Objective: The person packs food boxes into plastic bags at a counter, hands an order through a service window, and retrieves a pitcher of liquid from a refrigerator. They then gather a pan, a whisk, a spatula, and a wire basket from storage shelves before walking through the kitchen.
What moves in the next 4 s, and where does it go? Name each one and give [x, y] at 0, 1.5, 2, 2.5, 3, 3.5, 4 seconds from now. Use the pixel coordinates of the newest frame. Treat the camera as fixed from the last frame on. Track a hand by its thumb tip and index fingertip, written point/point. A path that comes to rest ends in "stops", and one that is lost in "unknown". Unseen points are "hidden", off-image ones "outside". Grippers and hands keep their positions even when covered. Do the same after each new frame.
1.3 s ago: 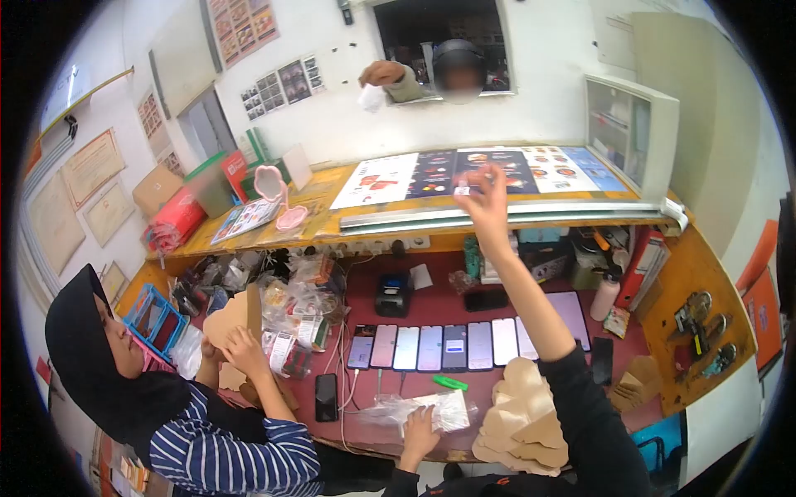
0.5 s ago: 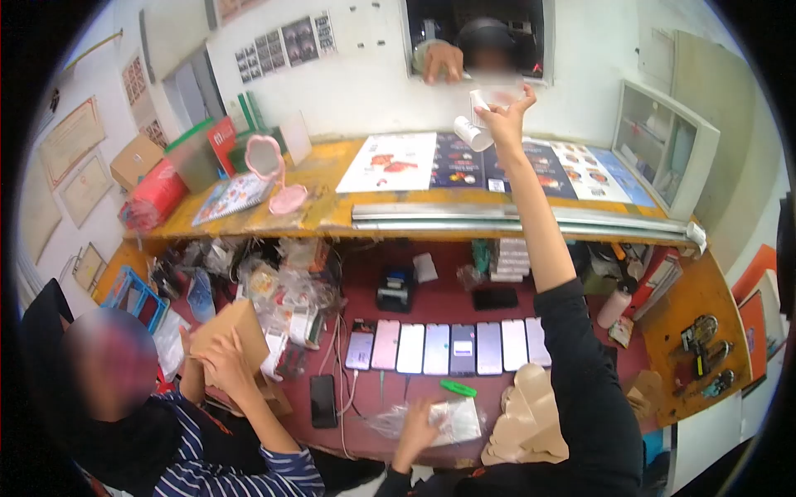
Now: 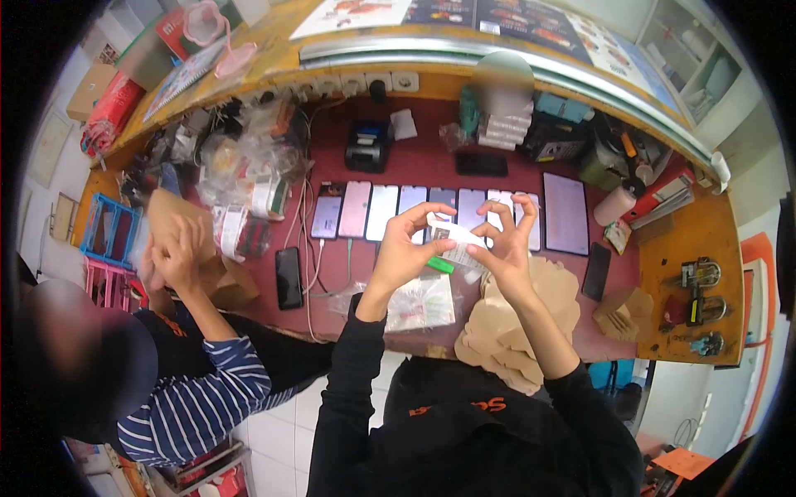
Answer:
white paper receipt: [455, 242] [439, 299] [437, 297] [436, 302] [498, 336] [601, 12] outside
food box in clear plastic bag: [410, 303] [410, 303] [410, 303] [395, 304] [447, 311] outside [523, 9]
left hand: [454, 243]/[451, 208] [442, 307]/[436, 280] [436, 313]/[430, 292] [424, 327]/[420, 297] [450, 318]/[462, 297] [499, 395]/[494, 379] [457, 404]/[451, 394]
right hand: [468, 248]/[511, 193] [450, 293]/[459, 273] [450, 295]/[452, 292] [463, 298]/[478, 291] [497, 291]/[483, 277] [617, 15]/[614, 27] [542, 7]/[543, 3]

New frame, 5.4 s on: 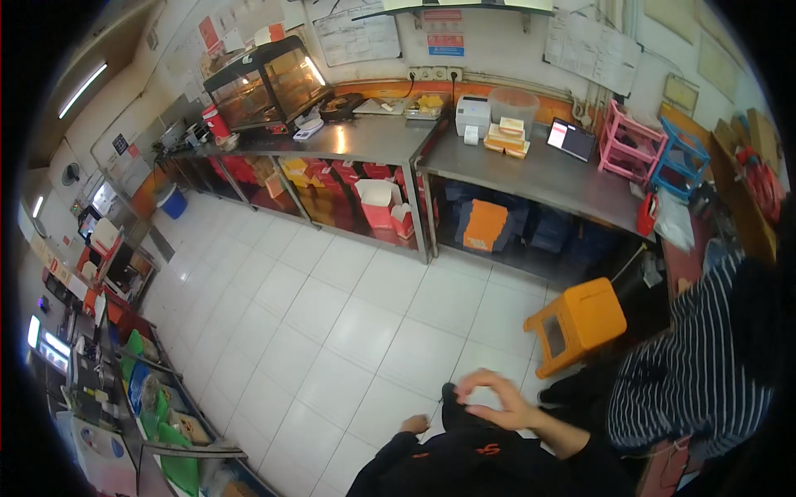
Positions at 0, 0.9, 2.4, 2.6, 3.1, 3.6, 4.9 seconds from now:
left hand: [430, 424]/[426, 420] [337, 298]/[335, 297] [247, 226]/[247, 229] [234, 226]/[234, 229] [218, 250]/[218, 250] [186, 242]/[186, 245] [184, 170]/[185, 169]
right hand: [475, 413]/[467, 394] [364, 232]/[354, 234] [248, 173]/[247, 172] [239, 171]/[239, 171] [196, 173]/[195, 173] [152, 153]/[151, 155] [207, 137]/[208, 138]

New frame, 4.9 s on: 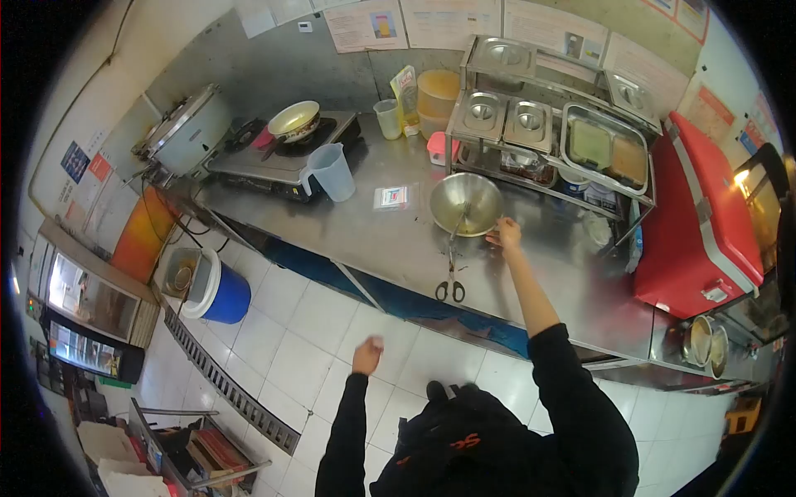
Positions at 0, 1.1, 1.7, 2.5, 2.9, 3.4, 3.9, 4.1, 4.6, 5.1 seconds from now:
small steel mixing bowl: [466, 205] [614, 274] [611, 281] stops
small plastic packet with red label: [392, 198] [479, 168] hidden hidden hidden hidden hidden hidden hidden hidden
empty translucent pitcher: [330, 173] [330, 173] [330, 173] [336, 186] [362, 256] [360, 467] outside outside hidden hidden
black-handled scissors: [450, 278] [450, 278] [450, 278] [463, 263] [489, 228] hidden hidden hidden hidden hidden
left hand: [381, 346]/[380, 338] [477, 183]/[477, 177] [419, 183]/[421, 173] [328, 203]/[330, 196] [347, 279]/[347, 270] outside outside unknown
right hand: [499, 216]/[497, 217] [621, 278]/[631, 268] [495, 275]/[490, 261] [472, 266]/[469, 258] [501, 244]/[495, 234] [375, 414]/[353, 415] outside outside outside outside

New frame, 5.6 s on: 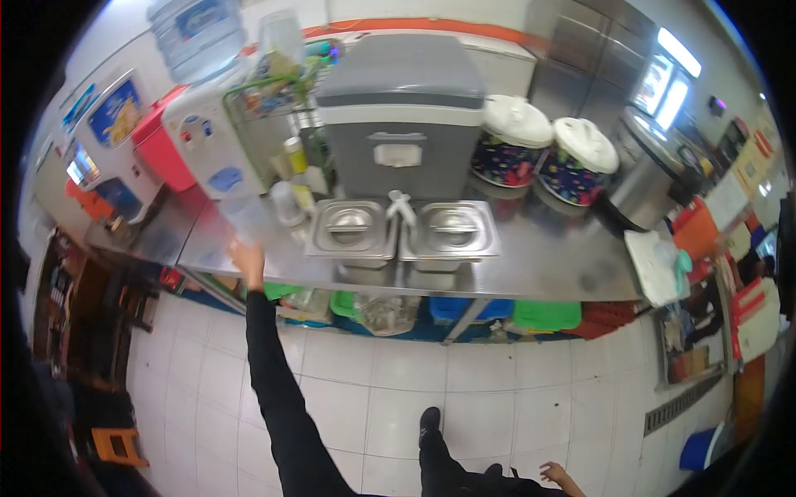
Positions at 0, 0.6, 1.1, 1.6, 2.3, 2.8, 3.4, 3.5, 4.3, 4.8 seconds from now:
left hand: [262, 242]/[234, 224] outside [675, 480]/[681, 481] [683, 493]/[685, 494] [705, 457]/[704, 456] [720, 430]/[719, 428] [718, 411]/[716, 412] [717, 413]/[714, 415] [725, 396]/[722, 397] [738, 375]/[736, 375]
right hand: [540, 471]/[538, 466] outside [674, 493]/[674, 488] [693, 489]/[691, 491] [724, 450]/[723, 452] [735, 426]/[734, 427] [738, 410]/[738, 409] [737, 412]/[737, 410] [742, 396]/[741, 394] [747, 377]/[747, 377]

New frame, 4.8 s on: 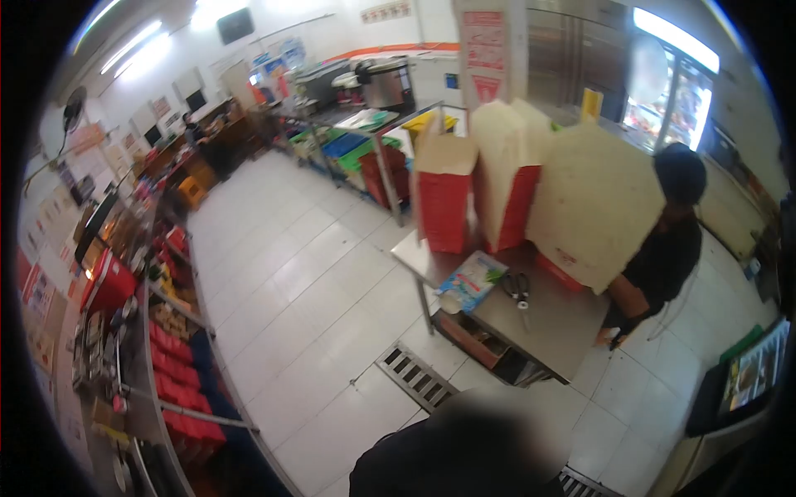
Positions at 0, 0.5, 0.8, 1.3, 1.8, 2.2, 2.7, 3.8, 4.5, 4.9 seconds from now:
black-framed glass refrigerator door: [750, 376] [750, 376] [750, 376] [750, 376] [750, 376] [750, 376] hidden [762, 367] [741, 408] [741, 408]
left hand: [528, 428]/[527, 426] [599, 443]/[599, 442] [631, 439]/[630, 440] [676, 369]/[675, 367] [697, 317]/[695, 317] unknown
right hand: [526, 443]/[527, 444] [639, 439]/[639, 439] [662, 444]/[660, 443] [725, 388]/[723, 386] [750, 321]/[747, 320] [764, 309]/[760, 309] [773, 296]/[773, 298] [766, 300]/[766, 303] [750, 355]/[745, 366] [745, 399]/[743, 409]

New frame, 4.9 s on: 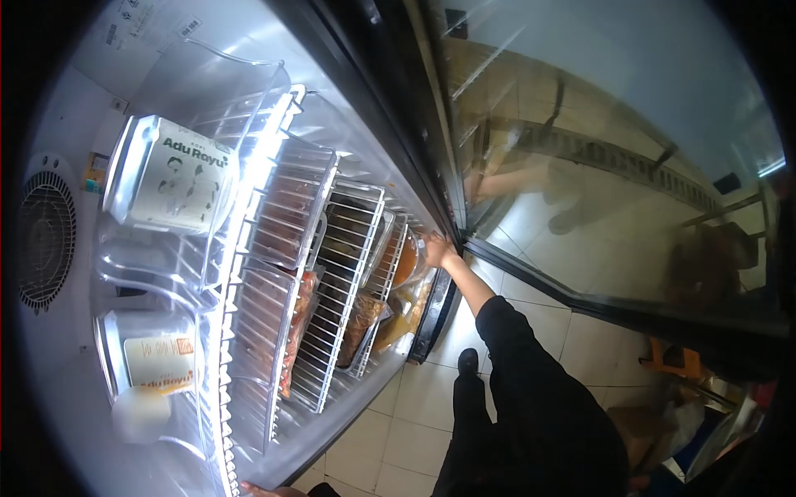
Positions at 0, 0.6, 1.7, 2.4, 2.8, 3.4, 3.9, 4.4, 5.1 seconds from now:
black-framed glass refrigerator door: [609, 162] [609, 162] [643, 215] [653, 342] outside hidden hidden hidden hidden
plastic-wrapped pitcher of orange liquid: [404, 257] [423, 290] [654, 427] [662, 474] outside hidden [748, 302] [762, 184] hidden
left hand: [243, 479]/outside [247, 483]/outside [744, 349]/[759, 329] [638, 470]/[650, 460] outside outside [750, 312]/[745, 284] unknown
right hand: [428, 252]/[425, 230] [452, 310]/[454, 304] [658, 479]/[668, 467] unknown

